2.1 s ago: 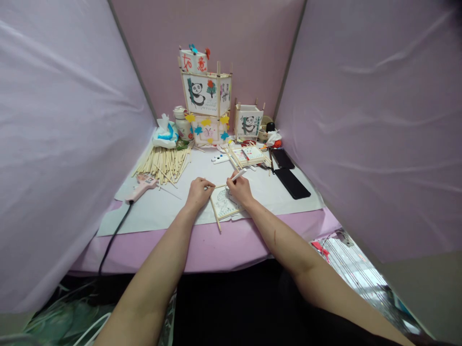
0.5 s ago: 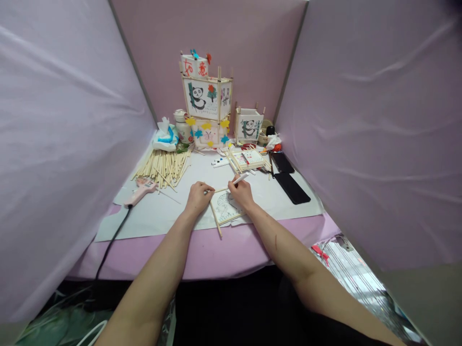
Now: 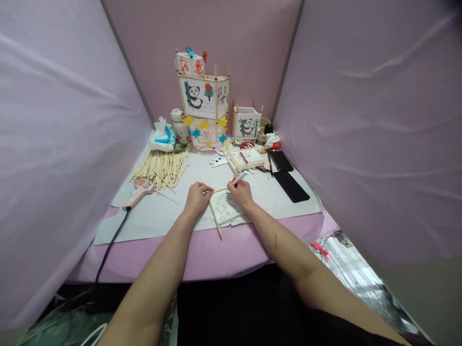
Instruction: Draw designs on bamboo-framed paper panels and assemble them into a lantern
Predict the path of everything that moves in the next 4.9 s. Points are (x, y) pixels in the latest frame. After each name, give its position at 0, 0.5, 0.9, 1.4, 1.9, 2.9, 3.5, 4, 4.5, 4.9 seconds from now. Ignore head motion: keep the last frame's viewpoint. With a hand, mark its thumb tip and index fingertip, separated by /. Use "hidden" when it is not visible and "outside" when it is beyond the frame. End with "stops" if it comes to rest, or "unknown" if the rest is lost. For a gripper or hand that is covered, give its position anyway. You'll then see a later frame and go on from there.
white marker pen: (239, 179) (247, 176) (247, 171) (245, 179) stops
left hand: (211, 191)/(214, 191) (210, 190)/(213, 188) (221, 179)/(223, 179) (222, 186)/(225, 187) stops

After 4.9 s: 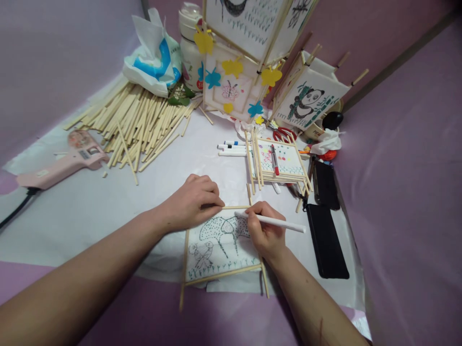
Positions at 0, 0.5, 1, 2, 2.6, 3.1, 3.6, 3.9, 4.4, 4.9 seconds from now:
white marker pen: (272, 221) (271, 222) (274, 224) (272, 222) (275, 221) (274, 220) (274, 221) (284, 225) (276, 219) (280, 222)
right hand: (252, 212)/(248, 219) (251, 213)/(247, 221) (253, 217)/(251, 228) (254, 215)/(250, 225) (256, 212)/(252, 220) (255, 214)/(252, 223) (255, 218)/(254, 228) (259, 215)/(256, 226) (258, 211)/(255, 221) (259, 215)/(257, 226)

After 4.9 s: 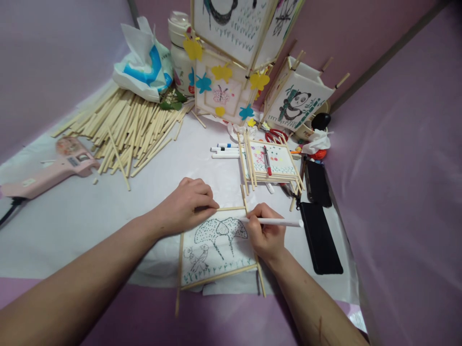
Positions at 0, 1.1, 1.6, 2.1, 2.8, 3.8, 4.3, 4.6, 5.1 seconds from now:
white marker pen: (273, 221) (272, 218) (273, 217) (278, 220) (274, 216) (273, 217) (287, 220) (281, 222) (276, 249)
left hand: (216, 209)/(218, 212) (217, 208)/(218, 212) (217, 209)/(218, 212) (216, 209)/(218, 212) (217, 209)/(218, 212) (216, 209)/(218, 212) (215, 209)/(218, 211) (202, 185)/(206, 187) (176, 217)/(173, 197)
right hand: (253, 215)/(251, 226) (253, 215)/(254, 227) (254, 212)/(253, 223) (255, 213)/(255, 224) (256, 214)/(257, 226) (256, 216)/(257, 228) (262, 215)/(260, 227) (262, 208)/(256, 203) (269, 233)/(262, 223)

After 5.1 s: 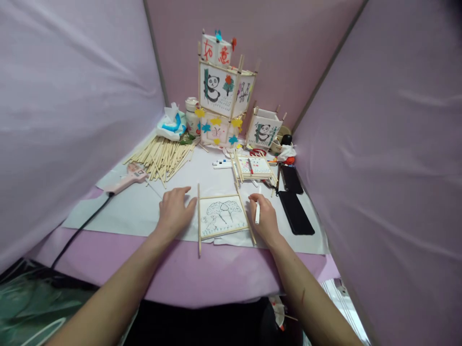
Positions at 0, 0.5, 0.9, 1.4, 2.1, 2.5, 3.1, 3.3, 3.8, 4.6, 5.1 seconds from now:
white marker pen: (258, 211) (258, 223) (251, 197) (252, 195) (251, 196) (252, 197) (248, 196) (249, 196) (251, 195) (247, 198) (247, 199)
bamboo-framed paper panel with mushroom drawing: (223, 216) (212, 214) (215, 180) (217, 178) (217, 178) (220, 181) (220, 180) (221, 180) (221, 181) (215, 185) (215, 184)
left hand: (195, 196)/(193, 188) (183, 222)/(181, 199) (195, 191)/(190, 175) (195, 198)/(193, 181) (195, 197)/(193, 180) (197, 198)/(198, 183) (198, 197)/(198, 184) (199, 197)/(199, 184) (200, 199)/(198, 184) (194, 190)/(195, 191) (198, 194)/(201, 187)
right hand: (251, 200)/(248, 198) (246, 214)/(248, 208) (243, 190)/(245, 186) (241, 193)/(245, 188) (241, 193)/(245, 191) (240, 192)/(246, 190) (235, 195)/(246, 190) (238, 193)/(247, 188) (242, 193)/(249, 188) (236, 195)/(242, 191) (237, 195)/(243, 191)

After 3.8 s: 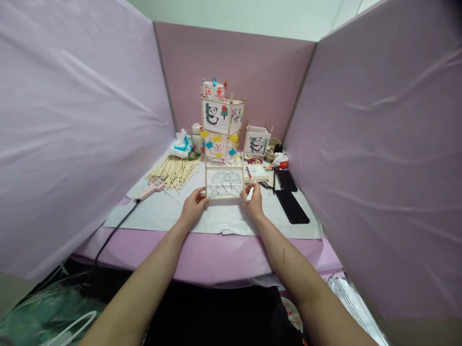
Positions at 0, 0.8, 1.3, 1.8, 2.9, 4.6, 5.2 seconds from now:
bamboo-framed paper panel with mushroom drawing: (224, 184) (220, 187) (220, 186) (220, 186) (213, 182) (218, 189) (220, 193)

